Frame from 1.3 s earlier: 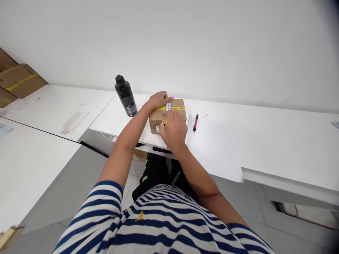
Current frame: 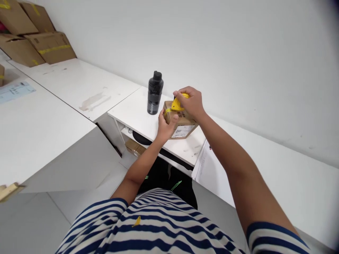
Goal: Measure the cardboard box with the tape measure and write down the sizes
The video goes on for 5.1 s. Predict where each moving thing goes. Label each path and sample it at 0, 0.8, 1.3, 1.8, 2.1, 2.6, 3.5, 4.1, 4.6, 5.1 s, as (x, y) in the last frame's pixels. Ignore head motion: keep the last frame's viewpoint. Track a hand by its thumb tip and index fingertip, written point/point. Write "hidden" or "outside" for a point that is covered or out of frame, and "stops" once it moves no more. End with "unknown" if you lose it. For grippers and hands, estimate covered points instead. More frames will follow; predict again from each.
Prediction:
small cardboard box with yellow tape: (180, 121) (188, 125) stops
yellow tape measure: (180, 103) (184, 109) (188, 110) (182, 107) (179, 106) (181, 106) (219, 121) (221, 120) stops
red and black pen: (215, 141) (215, 141) (215, 141) (215, 141) (215, 141) (215, 141) (215, 141) (215, 141) (214, 138) (237, 139)
left hand: (176, 116)/(163, 109) (174, 115)/(174, 108) (174, 114)/(175, 107) (174, 115)/(174, 107) (174, 115)/(171, 106) (175, 114)/(175, 107) stops
right hand: (174, 94)/(177, 97) (179, 113)/(174, 105) (183, 114)/(180, 105) (177, 112)/(174, 102) (175, 111)/(172, 102) (178, 111)/(174, 105) (212, 126)/(211, 112) (224, 118)/(228, 102) (221, 138)/(214, 135) (227, 129)/(222, 135)

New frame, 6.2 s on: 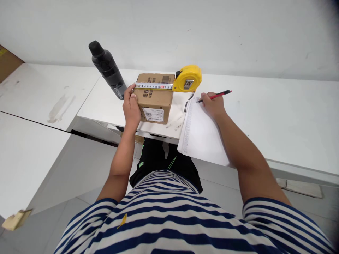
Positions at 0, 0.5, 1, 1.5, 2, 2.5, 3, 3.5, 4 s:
small cardboard box with yellow tape: (154, 99) (154, 99) (154, 99) (154, 99) (154, 99) (154, 99) (160, 105) (165, 110) (170, 114)
yellow tape measure: (188, 79) (188, 79) (188, 79) (188, 79) (187, 83) (151, 80) (162, 70) (163, 79) (158, 86)
red and black pen: (215, 96) (216, 96) (216, 95) (217, 95) (192, 113) stops
right hand: (201, 95)/(206, 103) (202, 95)/(206, 103) (203, 94)/(206, 102) (204, 95)/(209, 102) (202, 99)/(204, 87) (149, 90)/(146, 69) (157, 74)/(158, 53) (156, 88)/(158, 63) (153, 95)/(150, 81)

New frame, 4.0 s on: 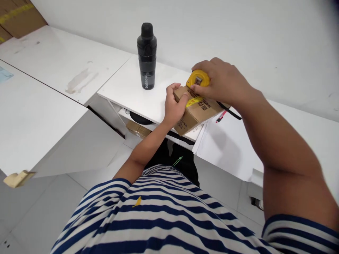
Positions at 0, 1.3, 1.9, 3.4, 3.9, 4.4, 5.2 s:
yellow tape measure: (198, 80) (236, 117) (233, 112) (240, 115) (232, 114) (231, 115) (241, 110)
left hand: (185, 91)/(179, 84) (186, 92)/(195, 82) (187, 90)/(194, 80) (186, 91)/(194, 83) (185, 91)/(192, 82) (187, 90)/(192, 79) (185, 92)/(190, 79)
right hand: (190, 88)/(191, 73) (223, 121)/(233, 96) (219, 114)/(221, 106) (229, 118)/(241, 96) (221, 116)/(226, 99) (221, 117)/(225, 100) (227, 113)/(242, 92)

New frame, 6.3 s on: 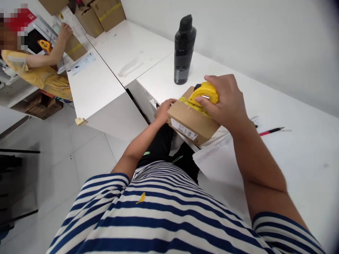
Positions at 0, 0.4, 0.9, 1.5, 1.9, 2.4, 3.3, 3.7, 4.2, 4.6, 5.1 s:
small cardboard box with yellow tape: (194, 119) (201, 120) (209, 117) (207, 116) (212, 111) (207, 119) (207, 116) (207, 117) (207, 121) (209, 123) (212, 119)
yellow tape measure: (204, 94) (204, 94) (209, 92) (212, 99) (245, 119) (210, 95) (210, 92) (213, 96) (212, 98) (219, 103) (256, 136)
left hand: (177, 105)/(178, 104) (183, 101)/(189, 96) (194, 102)/(199, 89) (194, 104)/(202, 90) (194, 103)/(203, 89) (194, 104)/(200, 89) (194, 105)/(203, 88) (194, 103)/(199, 86) (195, 105)/(205, 90) (196, 104)/(209, 93) (197, 102)/(208, 91)
right hand: (196, 99)/(201, 80) (202, 104)/(204, 80) (201, 98)/(202, 83) (203, 106)/(205, 88) (226, 120)/(236, 108) (199, 102)/(207, 83) (211, 102)/(237, 68) (199, 98)/(210, 86) (200, 102)/(212, 88) (204, 110)/(229, 87) (232, 139)/(269, 116)

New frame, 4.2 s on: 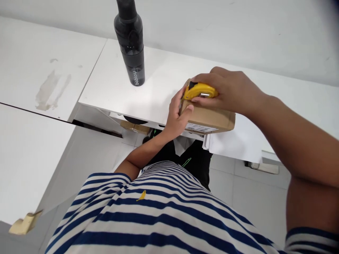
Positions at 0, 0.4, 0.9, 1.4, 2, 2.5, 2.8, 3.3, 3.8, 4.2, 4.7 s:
small cardboard box with yellow tape: (208, 113) (207, 113) (201, 107) (203, 108) (224, 109) stops
yellow tape measure: (201, 91) (208, 92) (254, 106) (256, 107) (234, 120) (238, 152) (236, 159) (268, 108) (266, 107) (255, 166) (242, 146)
left hand: (192, 105)/(186, 86) (192, 104)/(192, 87) (187, 101)/(186, 85) (187, 100)/(188, 90) (214, 140)/(208, 101) (221, 169)/(208, 147) (214, 150)/(193, 150) (194, 90)/(179, 97) (194, 92)/(177, 101) (247, 171)/(231, 151) (249, 149)/(237, 135)
right hand: (193, 99)/(191, 81) (201, 105)/(206, 75) (241, 118)/(250, 86) (245, 118)/(254, 88) (221, 138)/(238, 99) (233, 163)/(285, 138) (232, 164)/(258, 151) (258, 115)/(273, 96) (249, 115)/(280, 89) (245, 168)/(290, 167) (245, 97)/(242, 85)

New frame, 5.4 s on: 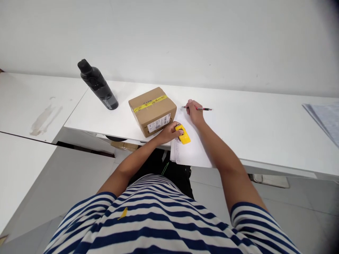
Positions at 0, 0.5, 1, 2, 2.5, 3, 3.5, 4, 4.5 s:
yellow tape measure: (183, 134) (183, 135) (182, 134) (183, 135) (186, 136) (183, 137) (182, 130) (178, 148) (184, 139)
red and black pen: (198, 109) (193, 109) (194, 109) (196, 110) (197, 110) (187, 113) (183, 117) (175, 125) (175, 125)
left hand: (185, 133)/(181, 130) (185, 132)/(181, 130) (184, 130)/(180, 130) (185, 133)/(181, 129) (187, 134)/(183, 130) (188, 142)/(182, 133) (177, 146)/(173, 121) (162, 136)/(145, 134) (137, 86)/(134, 96)
right hand: (189, 99)/(186, 107) (182, 107)/(188, 113) (184, 108)/(189, 114) (186, 108)/(190, 114) (187, 108)/(191, 113) (183, 109)/(184, 113) (181, 147)/(188, 117) (167, 150)/(181, 139) (174, 140)/(187, 137)

